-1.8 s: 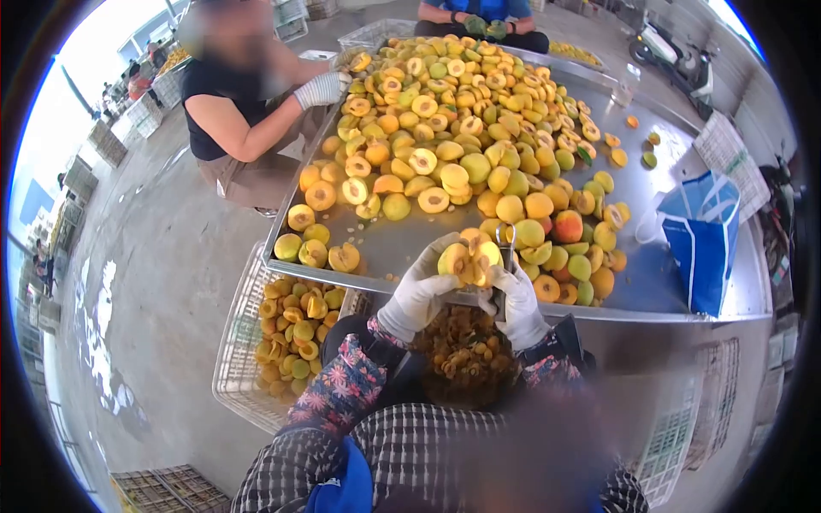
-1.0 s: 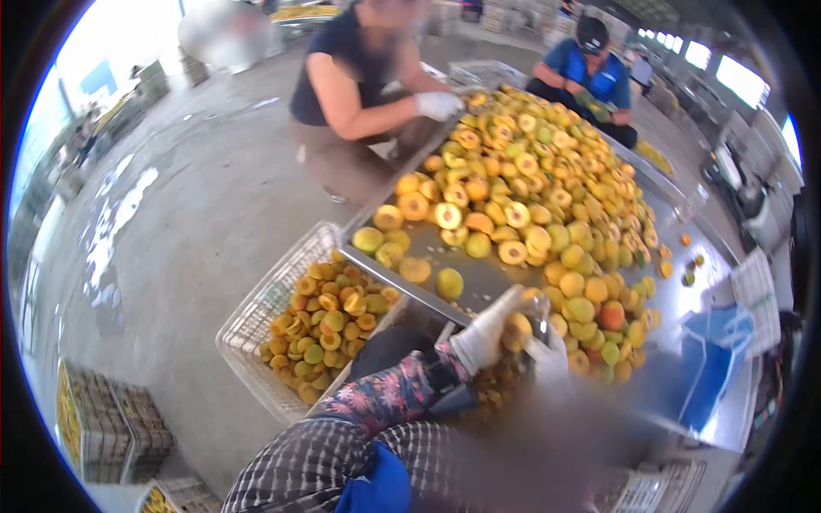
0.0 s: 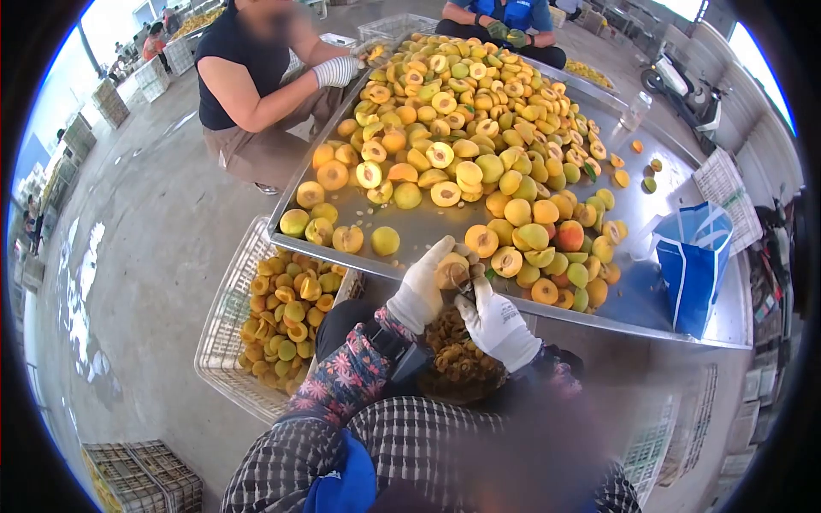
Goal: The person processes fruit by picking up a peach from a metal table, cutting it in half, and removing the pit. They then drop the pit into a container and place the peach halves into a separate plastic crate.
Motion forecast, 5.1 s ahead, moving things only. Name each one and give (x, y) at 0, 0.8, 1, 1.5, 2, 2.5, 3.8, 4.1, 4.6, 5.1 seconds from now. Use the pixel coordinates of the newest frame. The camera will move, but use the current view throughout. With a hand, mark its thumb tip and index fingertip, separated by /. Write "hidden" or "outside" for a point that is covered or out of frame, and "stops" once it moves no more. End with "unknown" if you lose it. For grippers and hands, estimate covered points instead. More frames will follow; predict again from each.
metal pitting tool: (466, 286) (478, 307) (485, 309) (497, 352) (490, 366) (483, 357) (486, 307) (486, 329) (492, 346) (479, 356)
yellow peach half: (452, 271) (475, 290) (481, 292) (488, 322) hidden hidden hidden hidden hidden hidden
orange peach half: (481, 241) (481, 241) (481, 241) (481, 241) (481, 241) (487, 247) (483, 287) (482, 305) (466, 296) hidden
left hand: (447, 238)/(465, 250) (467, 245)/(482, 276) (473, 247)/(484, 271) (501, 287)/(498, 308) (395, 250)/(382, 219) (493, 247)/(481, 228) (464, 273)/(480, 255) (484, 263)/(497, 289) (460, 257)/(479, 276) (485, 259)/(495, 238)
right hand: (461, 302)/(471, 276) (479, 316)/(470, 330) (485, 319)/(474, 336) (505, 342)/(492, 366) (491, 380)/(494, 368) (483, 377)/(487, 373) (483, 327)/(486, 312) (484, 342)/(482, 322) (502, 350)/(490, 375) (479, 374)/(482, 356)

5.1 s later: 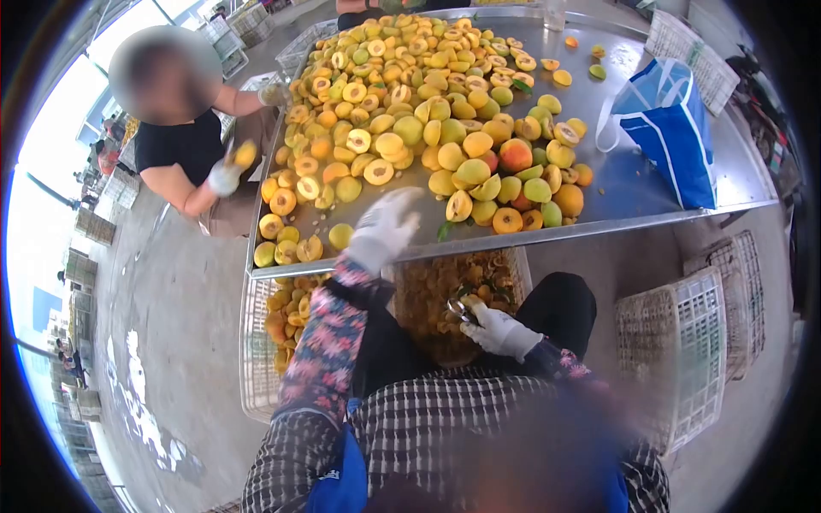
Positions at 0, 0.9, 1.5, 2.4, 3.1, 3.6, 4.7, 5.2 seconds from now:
metal pitting tool: (462, 309) (418, 237) (404, 263) (402, 245) hidden hidden (395, 255) (398, 263)
yellow peach half: (458, 206) (391, 229) (382, 251) (372, 242) (379, 239) hidden (376, 240) (386, 242)
left hand: (415, 215)/(418, 192) (365, 206)/(386, 198) (365, 215)/(388, 224) (341, 220)/(371, 215) (359, 225)/(384, 222) (360, 223)/(380, 220) (354, 219)/(380, 222) (368, 216)/(391, 225)
right hand: (466, 327)/(468, 309) (423, 266)/(430, 246) (410, 287)/(411, 264) (404, 271)/(407, 255) (400, 276)/(407, 262) (404, 269)/(405, 246) (398, 273)/(403, 251) (392, 275)/(394, 267)

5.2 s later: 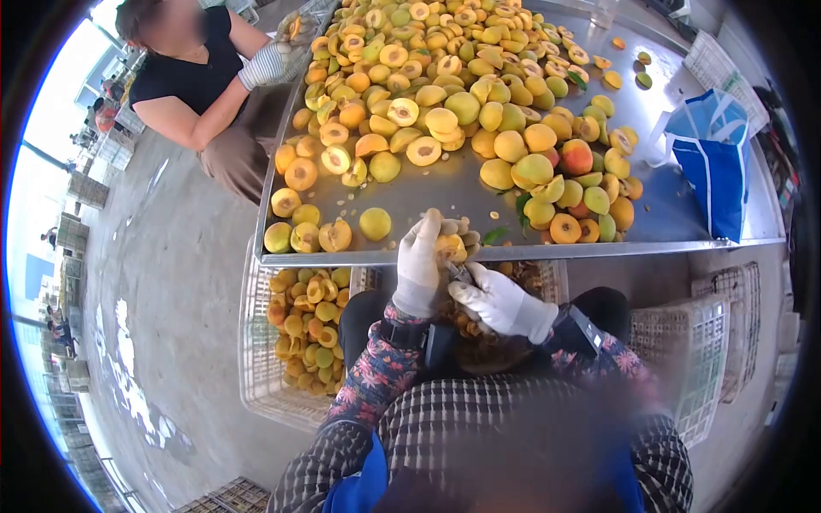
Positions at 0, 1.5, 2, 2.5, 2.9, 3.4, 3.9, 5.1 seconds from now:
metal pitting tool: (458, 271) (510, 328) (507, 325) (505, 264) (496, 274) (486, 288) (493, 284) (486, 297)
yellow peach half: (423, 150) (423, 150) (435, 160) (458, 220) (460, 253) (469, 266) (472, 263) (476, 267)
left hand: (431, 213)/(453, 224) (363, 208)/(347, 188) (442, 168)/(435, 148) (452, 212)/(461, 195) (448, 224)/(460, 217) (451, 224)/(473, 236) (460, 231)/(481, 246) (471, 222)/(486, 248)
right hand: (452, 286)/(450, 273) (513, 343)/(515, 322) (512, 340)/(516, 321) (511, 298)/(510, 267) (506, 299)/(510, 264) (493, 313)/(496, 277) (497, 305)/(500, 278) (482, 312)/(482, 322)

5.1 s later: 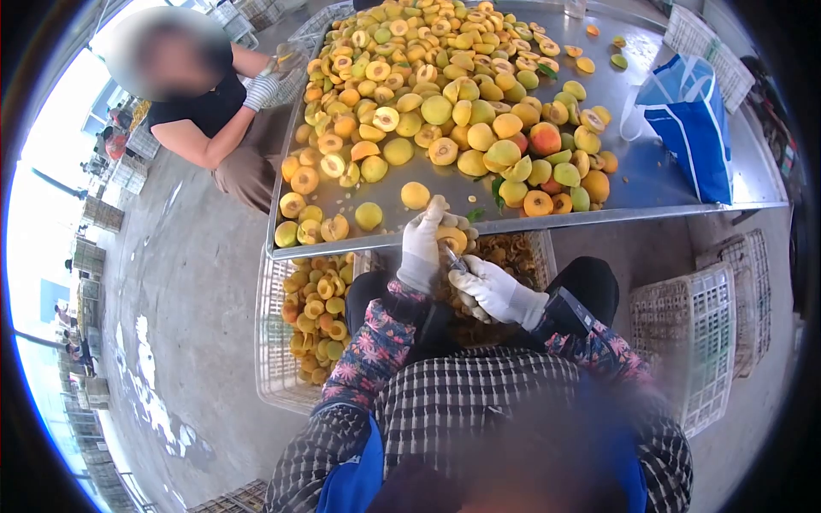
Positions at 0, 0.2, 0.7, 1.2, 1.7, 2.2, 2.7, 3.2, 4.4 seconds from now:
metal pitting tool: (455, 260) (460, 257) (470, 266) (486, 292) (452, 262) (486, 287) (488, 289) (484, 280) (434, 225)
yellow peach half: (450, 240) (457, 242) (464, 240) (412, 234) (438, 238) hidden hidden hidden hidden
yellow peach half: (414, 195) (414, 195) (414, 195) (414, 195) (414, 195) (414, 195) (407, 190) (305, 135) (416, 205)
left hand: (435, 197)/(454, 220) (448, 204)/(459, 228) (439, 197)/(458, 213) (379, 198)/(407, 206) (409, 206)/(437, 212) (373, 205)/(361, 190) (420, 196)/(411, 179) (267, 129)/(298, 120) (373, 188)/(416, 182)
right hand: (452, 273)/(455, 283) (464, 267)/(461, 281) (468, 283)/(462, 279) (491, 309)/(500, 300) (451, 279)/(454, 262) (486, 307)/(495, 288) (489, 308)/(499, 295) (487, 298)/(493, 288) (431, 248)/(439, 229)

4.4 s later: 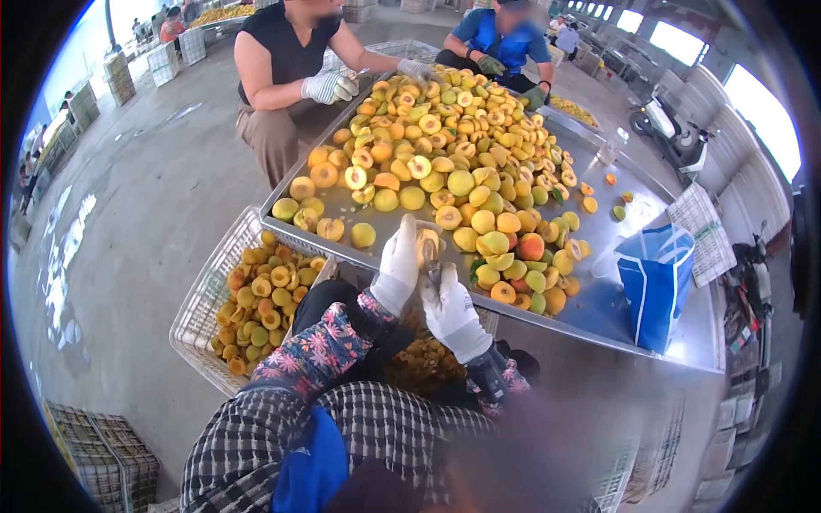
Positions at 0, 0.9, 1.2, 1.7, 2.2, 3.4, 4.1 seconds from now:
metal pitting tool: (434, 267) (427, 270) (434, 275) (423, 285) (426, 312) (438, 347) (453, 299)
yellow peach half: (427, 245) (424, 251) (424, 252) (423, 264) (423, 273) hidden hidden
yellow peach half: (448, 217) (448, 217) (448, 217) (448, 217) (448, 217) (437, 235) (443, 281)
left hand: (404, 214)/(435, 229) (403, 216)/(433, 237) (403, 213)/(432, 224) (431, 211)/(434, 257) (415, 221)/(431, 256) (441, 238)/(437, 217) (439, 257)/(451, 254)
right hand: (424, 282)/(435, 272) (421, 289)/(430, 277) (424, 289)/(430, 278) (418, 292)/(411, 293) (435, 298)/(420, 314) (439, 364)/(445, 347) (449, 311)/(462, 295)

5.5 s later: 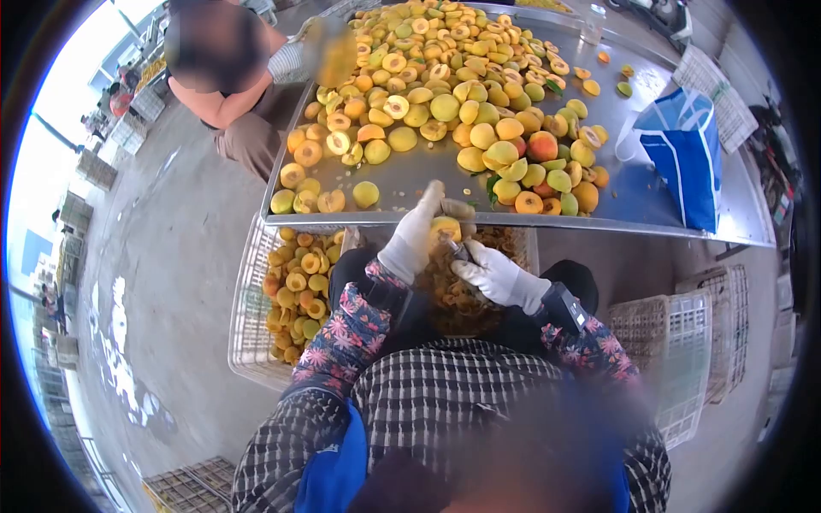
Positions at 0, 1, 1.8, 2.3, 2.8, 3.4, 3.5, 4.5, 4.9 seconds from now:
metal pitting tool: (458, 250) (458, 258) (487, 279) (483, 282) (494, 185) (442, 232) (442, 236) (440, 263) (446, 249)
yellow peach half: (471, 159) (471, 159) (471, 159) (473, 157) (459, 204) (428, 221) (428, 224) (435, 241) (439, 238)
left hand: (432, 185)/(461, 205) (439, 188)/(454, 204) (468, 172)/(462, 146) (503, 189)/(506, 164) (448, 201)/(443, 172) (397, 187)/(424, 191) (397, 189)/(424, 194) (434, 200)/(447, 225) (429, 200)/(447, 216)
right hand: (453, 267)/(453, 252) (464, 249)/(453, 269) (490, 298)/(488, 277) (487, 299)/(489, 278) (480, 211)/(472, 192) (442, 249)/(451, 232) (439, 253)/(449, 239) (439, 273)/(444, 255) (448, 259)/(441, 278)

